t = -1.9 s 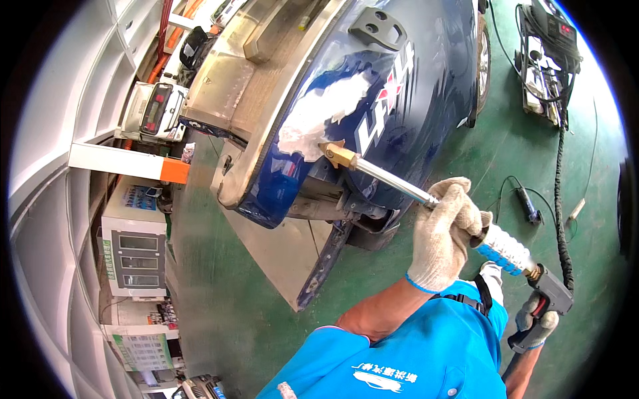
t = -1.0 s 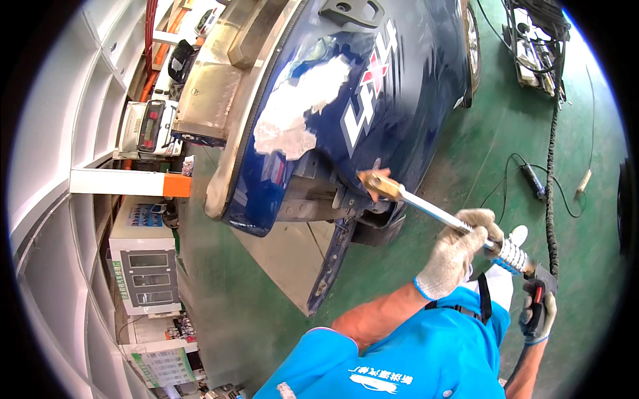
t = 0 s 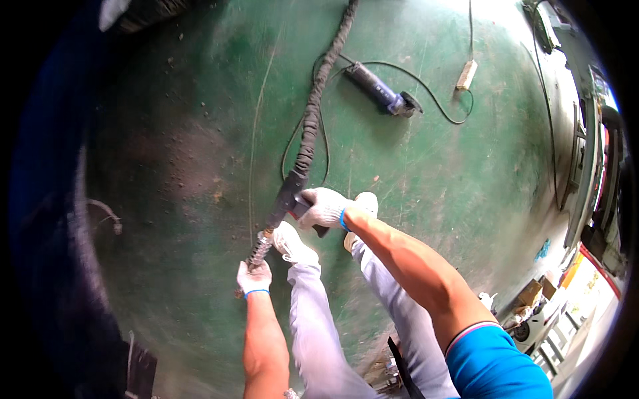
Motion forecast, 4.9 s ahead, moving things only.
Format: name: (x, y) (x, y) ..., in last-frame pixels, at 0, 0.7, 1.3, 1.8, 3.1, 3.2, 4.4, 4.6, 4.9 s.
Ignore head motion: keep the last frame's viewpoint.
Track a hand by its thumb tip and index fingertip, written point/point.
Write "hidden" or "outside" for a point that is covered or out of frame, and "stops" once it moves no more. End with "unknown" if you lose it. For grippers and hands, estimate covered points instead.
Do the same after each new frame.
dent puller gun with slide hammer: (270, 231) (266, 217) stops
body hammer with blue handle: hidden hidden hidden hidden hidden hidden (527, 213) (514, 235) (536, 354)
left hand: (239, 263)/(243, 260) (266, 311)/(276, 284) unknown
right hand: (301, 226)/(301, 214) (347, 230)/(351, 215) (472, 204)/(468, 196) (488, 86)/(481, 87) (487, 11)/(496, 27) (493, 17)/(502, 34) (521, 215)/(521, 222) (507, 248)/(509, 254) (511, 362)/(514, 354)

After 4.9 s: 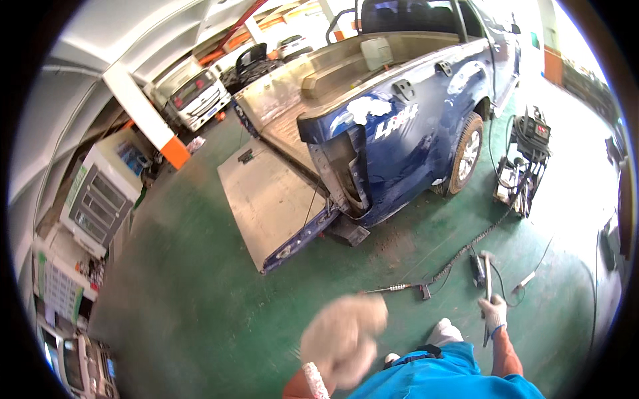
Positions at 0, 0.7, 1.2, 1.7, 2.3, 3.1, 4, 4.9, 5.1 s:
body hammer with blue handle: (488, 279) (409, 243) (403, 150) (381, 133) (372, 136) (391, 182) (454, 170) (376, 137) (371, 138)
left hand: (378, 340)/(378, 325) (342, 125)/(336, 93) (355, 114)/(345, 91) (354, 115)/(353, 90) (356, 114)/(354, 89) (405, 121)/(406, 121) (340, 109)/(341, 84) (351, 116)/(346, 92) (351, 117)/(345, 92)
right hand: (482, 301)/(484, 304) (403, 250)/(405, 252) (398, 159)/(398, 155) (369, 143)/(377, 144) (363, 145)/(371, 146) (391, 195)/(401, 196) (439, 175)/(439, 172) (367, 143)/(374, 141) (365, 143)/(372, 140)

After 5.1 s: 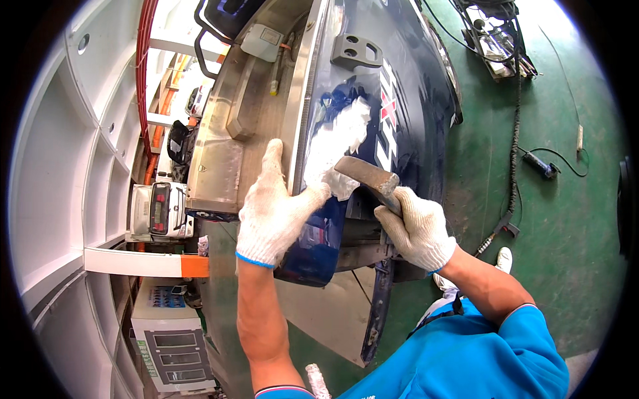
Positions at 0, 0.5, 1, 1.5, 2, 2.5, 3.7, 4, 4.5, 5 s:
body hammer with blue handle: (381, 192) (406, 196) (378, 194) (416, 196) (384, 196) (413, 199) (372, 183) (380, 183) (410, 182) (380, 185)
left hand: (320, 187)/(270, 148) (321, 190)/(271, 146) (320, 192)/(268, 148) (321, 190)/(271, 146) (320, 190)/(268, 148) (320, 188)/(269, 147) (315, 195)/(293, 129) (317, 189)/(290, 125) (317, 188)/(288, 128) (314, 189)/(283, 127)
right hand: (380, 210)/(384, 194) (383, 210)/(389, 188) (377, 215)/(382, 199) (381, 212)/(388, 190) (376, 220)/(382, 203) (378, 218)/(386, 204) (370, 218)/(383, 206) (371, 213)/(385, 202) (382, 214)/(399, 208) (375, 216)/(388, 207)

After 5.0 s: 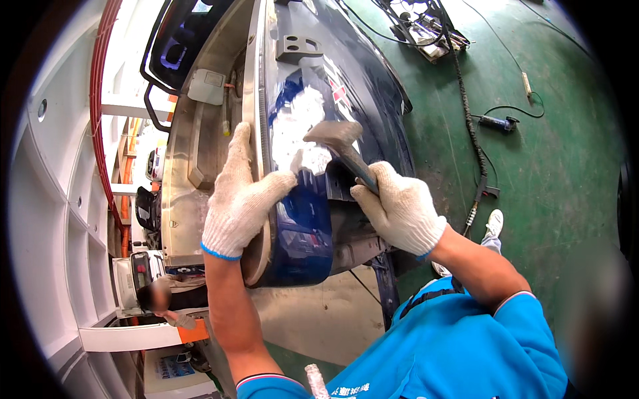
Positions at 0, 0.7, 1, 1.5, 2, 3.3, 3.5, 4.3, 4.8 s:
body hammer with blue handle: (350, 157) (356, 159) (351, 161) (344, 159) (327, 157) (349, 158) (391, 145) (343, 166) (365, 151)
left hand: (285, 175)/(242, 129) (285, 182)/(240, 135) (286, 181)/(240, 135) (284, 180)/(241, 135) (286, 178)/(242, 136) (288, 173)/(251, 133) (276, 183)/(254, 127) (294, 204)/(293, 166) (294, 202)/(293, 166)
right hand: (355, 189)/(366, 176) (353, 187)/(363, 174) (345, 187)/(358, 172) (344, 184)/(357, 173) (338, 184)/(351, 171) (355, 188)/(370, 179) (390, 180)/(399, 176) (351, 193)/(363, 183) (356, 184)/(370, 174)

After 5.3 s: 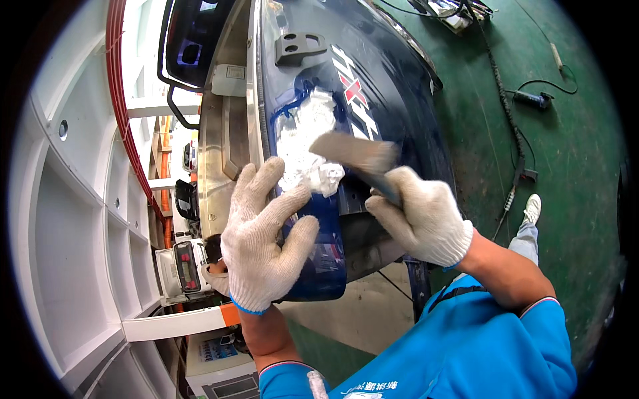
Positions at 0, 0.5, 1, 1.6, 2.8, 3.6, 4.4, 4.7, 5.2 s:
body hammer with blue handle: (371, 173) (361, 180) (364, 182) (360, 183) (372, 180) (348, 181) (345, 182) (440, 144) (366, 154)
left hand: (305, 224)/(302, 190) (306, 224)/(300, 192) (302, 222)/(299, 189) (306, 222)/(302, 192) (307, 217)/(296, 176) (300, 213)/(299, 184) (301, 211)/(296, 185) (301, 203)/(281, 163) (289, 192)/(269, 158)
right hand: (369, 202)/(383, 187) (367, 204)/(380, 190) (365, 203)/(376, 189) (355, 201)/(367, 185) (375, 204)/(385, 187) (362, 200)/(369, 182) (360, 196)/(374, 183) (437, 174)/(441, 171) (377, 186)/(387, 175)

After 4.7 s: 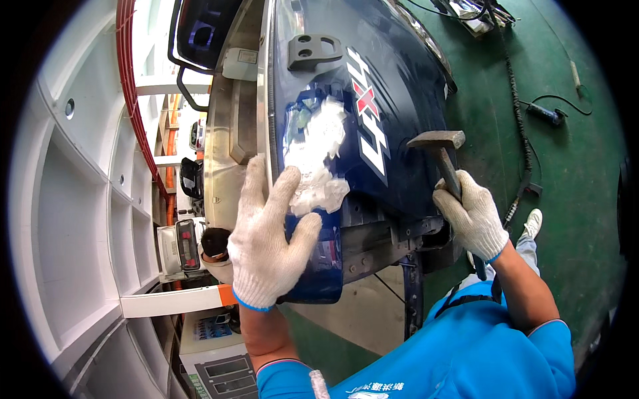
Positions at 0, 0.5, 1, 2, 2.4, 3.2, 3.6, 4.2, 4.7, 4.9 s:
body hammer with blue handle: (445, 165) (371, 172) (351, 168) (383, 143) (372, 155) (401, 164) (380, 154) (377, 151) (384, 161) (359, 171)
left hand: (304, 216)/(287, 176) (293, 205)/(275, 170) (295, 192)/(270, 154) (346, 246)/(341, 203) (343, 247)/(340, 205) (332, 194)/(314, 148) (336, 240)/(333, 190) (342, 237)/(335, 191) stops
right hand: (438, 194)/(443, 191) (377, 205)/(389, 193) (362, 196)/(380, 184) (372, 188)/(388, 176) (373, 190)/(386, 176) (402, 193)/(410, 190) (370, 176)/(386, 167) (365, 173)/(382, 162) (366, 178)/(382, 168) (364, 188)/(378, 175)

